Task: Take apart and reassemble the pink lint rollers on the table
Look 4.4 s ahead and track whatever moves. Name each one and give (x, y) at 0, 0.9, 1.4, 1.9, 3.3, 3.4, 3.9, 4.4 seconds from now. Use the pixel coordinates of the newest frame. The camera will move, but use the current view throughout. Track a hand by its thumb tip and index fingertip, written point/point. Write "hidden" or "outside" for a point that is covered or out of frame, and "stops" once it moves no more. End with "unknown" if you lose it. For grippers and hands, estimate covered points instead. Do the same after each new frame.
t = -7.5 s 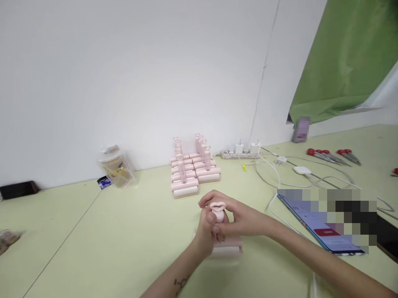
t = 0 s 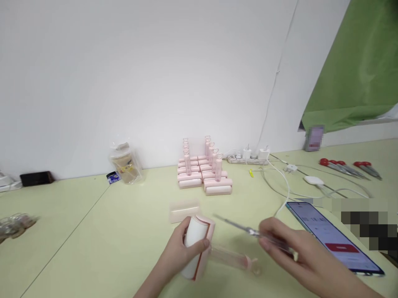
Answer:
pink lint roller frame: (205, 250) (225, 263) (227, 251) (230, 244) (233, 222) (233, 221) (228, 239) (226, 260)
small clear-handled screwdriver: hidden (252, 245) (262, 242) (251, 231) (236, 224) (236, 224) (252, 200) (230, 230)
white adhesive roll: (193, 244) (214, 252) (217, 242) (222, 235) (225, 228) (225, 229) (216, 239) (210, 253)
clear pink roller handle: (229, 258) (250, 278) (253, 267) (245, 247) (252, 222) (252, 223) (247, 238) hidden
pink handle cap with loop: (254, 266) (274, 281) (286, 291) hidden (270, 220) (270, 221) (270, 240) hidden
left hand: (206, 239)/(203, 230) (225, 247)/(225, 239) (228, 236)/(226, 231) (232, 226)/(226, 223) (234, 217)/(227, 214) (235, 218)/(227, 214) (224, 227)/(218, 218) (221, 250)/(217, 246)

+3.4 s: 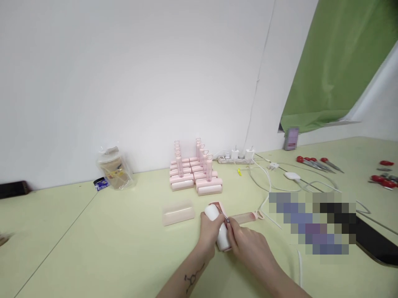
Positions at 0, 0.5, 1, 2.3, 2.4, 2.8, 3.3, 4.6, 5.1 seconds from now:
pink lint roller frame: (224, 219) (220, 236) (219, 256) (218, 239) (218, 239) (218, 239) (218, 239) (218, 239) (200, 252)
small clear-handled screwdriver: (227, 221) (240, 197) (222, 228) (195, 186) (194, 186) (194, 188) (196, 169) (243, 235) (236, 227)
translucent pink roller cover: (178, 215) (178, 215) (178, 215) (178, 215) (178, 215) (178, 215) (178, 215) (165, 210) (153, 210)
white adhesive roll: (218, 227) (209, 237) (203, 251) (182, 197) (181, 198) (174, 197) (182, 191) (162, 202) (153, 202)
clear pink roller handle: (241, 219) (237, 233) hidden (240, 249) (240, 249) (240, 249) (240, 249) (246, 253) (231, 234)
pink handle cap with loop: (257, 215) (257, 233) hidden hidden hidden hidden hidden (273, 267) hidden
left hand: (226, 216)/(219, 213) (216, 224)/(210, 217) (214, 248)/(210, 244) (186, 203)/(185, 196) (184, 205)/(184, 197) (177, 206)/(177, 196) (189, 194)/(186, 183) (163, 212)/(168, 194) unknown
right hand: (231, 227)/(229, 231) (240, 203)/(237, 211) (208, 236)/(212, 237) (186, 196)/(183, 193) (186, 197)/(182, 194) (187, 200)/(183, 196) (193, 169)/(186, 168) (241, 251)/(242, 238) (225, 283)/(215, 277)

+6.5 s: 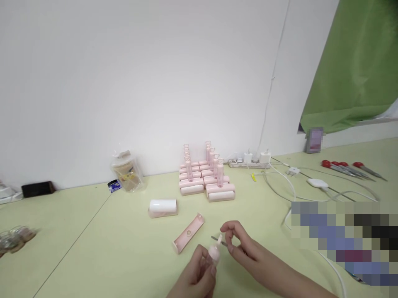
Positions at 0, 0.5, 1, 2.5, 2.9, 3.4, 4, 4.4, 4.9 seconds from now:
pink lint roller frame: (221, 189) (221, 189) (221, 189) (221, 189) (220, 190) (224, 213) (217, 241) (220, 237) (219, 254)
pink lint roller frame: (188, 233) (188, 233) (188, 233) (180, 231) (167, 210) (166, 204) (160, 205) stops
small clear-handled screwdriver: (225, 244) (233, 237) (242, 229) (206, 203) (227, 183) (236, 216) (230, 237) (262, 265) (252, 259)
clear pink roller handle: (211, 261) hidden hidden (182, 248) (168, 222) (166, 214) stops
pink handle cap with loop: (215, 250) (229, 245) (247, 238) hidden hidden hidden (145, 220) stops
translucent pink roller cover: (221, 199) (221, 199) (221, 199) hidden (220, 199) (225, 225) (220, 256) (217, 235) (214, 211)
white adhesive roll: (221, 195) (221, 195) (221, 195) hidden (220, 197) (226, 223) (219, 253) (214, 223) (210, 241)
clear pink roller handle: (220, 175) (220, 175) (220, 175) (220, 175) (220, 176) (227, 196) (224, 226) (269, 261) (259, 287)

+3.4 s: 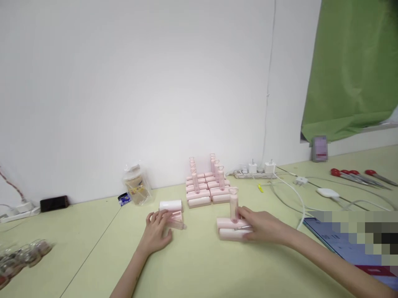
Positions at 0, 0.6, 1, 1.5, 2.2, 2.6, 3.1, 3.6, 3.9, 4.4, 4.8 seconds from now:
pink lint roller frame: (232, 223) (226, 251) (227, 242) (227, 258) (215, 271) (221, 274) (235, 273) (256, 261) (267, 265) stops
small clear-handled screwdriver: (244, 228) (239, 248) (271, 273) (262, 270) (254, 267) (228, 253) (236, 248) (248, 232) (254, 225) (241, 229) (236, 197)
translucent pink roller cover: (234, 237) (231, 268) (227, 246) (222, 221) stops
white adhesive roll: (234, 233) (229, 264) (221, 230) (220, 248) (202, 267) (208, 274) (220, 270) (237, 250) (243, 256) (214, 239) (209, 219)
clear pink roller handle: (234, 207) (232, 237) (273, 266) (266, 290) (246, 291) (248, 287) (265, 284) (284, 280) (296, 277) stops
round pink roll end plug: hidden hidden hidden hidden hidden (215, 244) (220, 241) (233, 226) (231, 225) (229, 223) (227, 222)
left hand: (168, 229)/(174, 216) (223, 272)/(218, 245) (203, 240)/(196, 220) (203, 233)/(201, 219) (214, 253)/(213, 250) (224, 266)/(219, 252) (230, 258)/(227, 247) (245, 238)/(239, 232) (252, 238)/(244, 236) (221, 225)/(217, 221) (219, 207)/(213, 209)
right hand: (247, 235)/(239, 223) (228, 246)/(232, 248) (247, 261)/(240, 243) (243, 285)/(235, 266) (253, 267)/(234, 246) (238, 260)/(222, 250) (246, 253)/(229, 242) (256, 237)/(241, 222) (261, 229)/(251, 223) (241, 230)/(229, 226) (233, 198)/(230, 200)

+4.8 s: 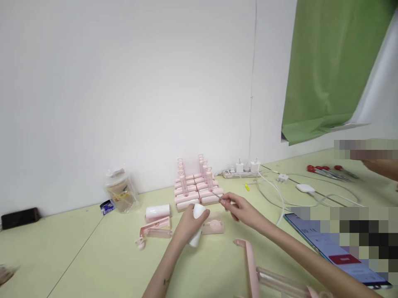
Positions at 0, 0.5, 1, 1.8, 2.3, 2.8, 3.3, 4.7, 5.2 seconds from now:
pink lint roller frame: (251, 269) (251, 269) (251, 269) (224, 269) (216, 269) (210, 269) (214, 222) (206, 223) (206, 223)
small clear-handled screwdriver: (224, 199) (210, 185) (232, 186) hidden hidden (264, 261) (257, 246) hidden hidden
white adhesive roll: (197, 224) (199, 193) (209, 207) (207, 218) stops
clear pink roller handle: (281, 283) (281, 283) (281, 283) (247, 288) (246, 266) (245, 246) (236, 239) hidden hidden
left hand: (208, 210)/(202, 213) (207, 189)/(202, 185) (216, 212)/(209, 199) (234, 274)/(230, 263) unknown
right hand: (221, 200)/(218, 202) (206, 199)/(204, 186) (226, 180)/(219, 182) (251, 291)/(250, 286) unknown

